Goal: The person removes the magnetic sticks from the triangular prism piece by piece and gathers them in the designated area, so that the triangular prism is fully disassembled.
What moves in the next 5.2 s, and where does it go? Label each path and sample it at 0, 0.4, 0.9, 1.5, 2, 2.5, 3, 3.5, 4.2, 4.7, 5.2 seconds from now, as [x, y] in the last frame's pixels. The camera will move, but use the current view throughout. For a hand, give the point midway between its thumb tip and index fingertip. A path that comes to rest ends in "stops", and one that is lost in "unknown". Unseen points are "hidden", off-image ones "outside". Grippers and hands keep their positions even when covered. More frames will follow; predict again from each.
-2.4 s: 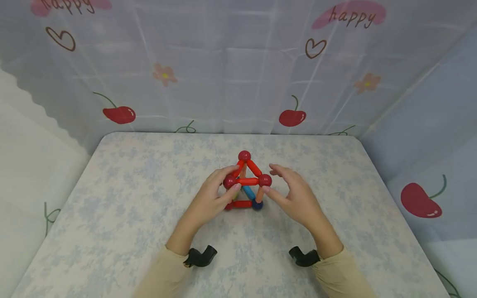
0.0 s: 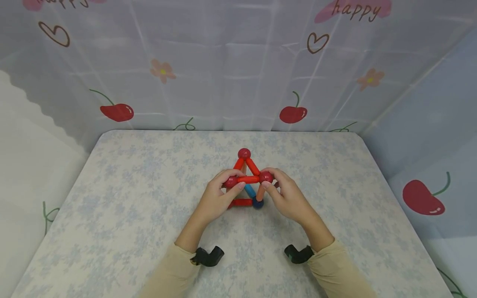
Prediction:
red magnetic ball: [266, 178] [267, 177] [268, 177] [282, 167] [295, 154] [305, 145] [303, 146] [301, 147] stops
right hand: [262, 178] [262, 177] [264, 175] [279, 165] [293, 153] [303, 144] [304, 144] [302, 146] [302, 149] [303, 146] [294, 140]

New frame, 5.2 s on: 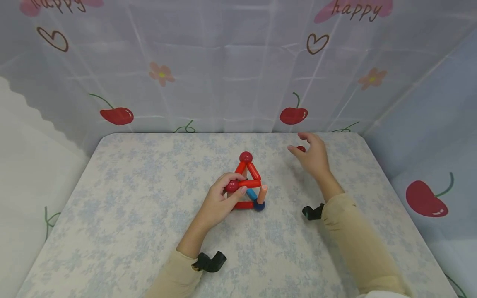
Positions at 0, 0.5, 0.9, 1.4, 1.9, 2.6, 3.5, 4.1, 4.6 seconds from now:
red magnetic stick: [253, 171] [253, 171] [253, 171] [253, 171] [253, 171] [253, 171] [258, 169] [264, 160] [262, 159]
left hand: [248, 184] [247, 184] [245, 182] [242, 175] [239, 152] [251, 155] stops
right hand: [295, 141] [284, 146] [281, 149] [282, 150] [279, 155] [264, 167] [260, 169] [264, 160] [263, 159]

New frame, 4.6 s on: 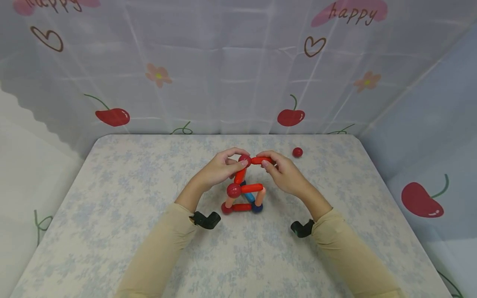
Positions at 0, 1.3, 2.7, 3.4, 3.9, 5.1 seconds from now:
red magnetic stick: [260, 161] [287, 149] [336, 160] stops
left hand: [251, 159] [246, 160] [247, 161] [248, 160] [248, 162] [241, 173]
right hand: [260, 161] [288, 148] [336, 161] [338, 165] [338, 166] [338, 159]

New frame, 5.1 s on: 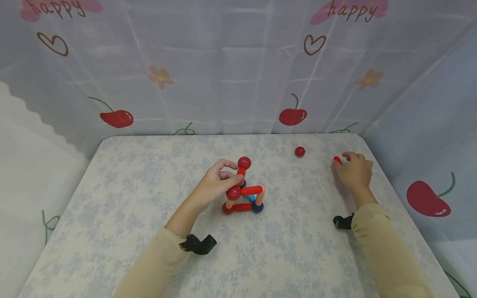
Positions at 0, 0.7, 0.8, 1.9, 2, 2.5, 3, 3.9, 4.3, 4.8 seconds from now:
red magnetic ball: [244, 163] [244, 163] [244, 163] [247, 163] [247, 163] [248, 161] [248, 161] [261, 154] [286, 151] [304, 160]
right hand: [341, 158] [305, 150] [297, 151] [247, 165] [247, 165] [248, 164] [250, 164] [260, 155] [285, 151] [303, 160]

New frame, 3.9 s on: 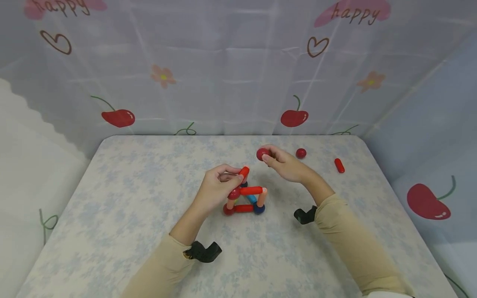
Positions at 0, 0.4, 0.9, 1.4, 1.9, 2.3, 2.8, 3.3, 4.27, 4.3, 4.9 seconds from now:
red magnetic ball: [263, 155] [288, 152] [305, 161] [303, 167] stops
left hand: [244, 175] [244, 175] [245, 175] [244, 175] [244, 175] [244, 176] [244, 176] [244, 177] [245, 182] [245, 182] [245, 193]
right hand: [262, 155] [286, 152] [305, 162] [302, 167] [307, 164] [301, 159] [288, 155] [290, 153] [294, 153] stops

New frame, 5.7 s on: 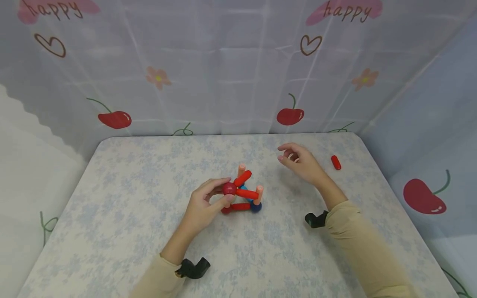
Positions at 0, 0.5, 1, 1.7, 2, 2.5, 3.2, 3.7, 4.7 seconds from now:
red magnetic stick: [242, 179] [243, 178] [245, 179] [271, 166] [298, 163] [335, 168] [327, 162] stops
right hand: [279, 155] [251, 173] [247, 180] [273, 167] [300, 164] [336, 167] [330, 167] [330, 163] [266, 177]

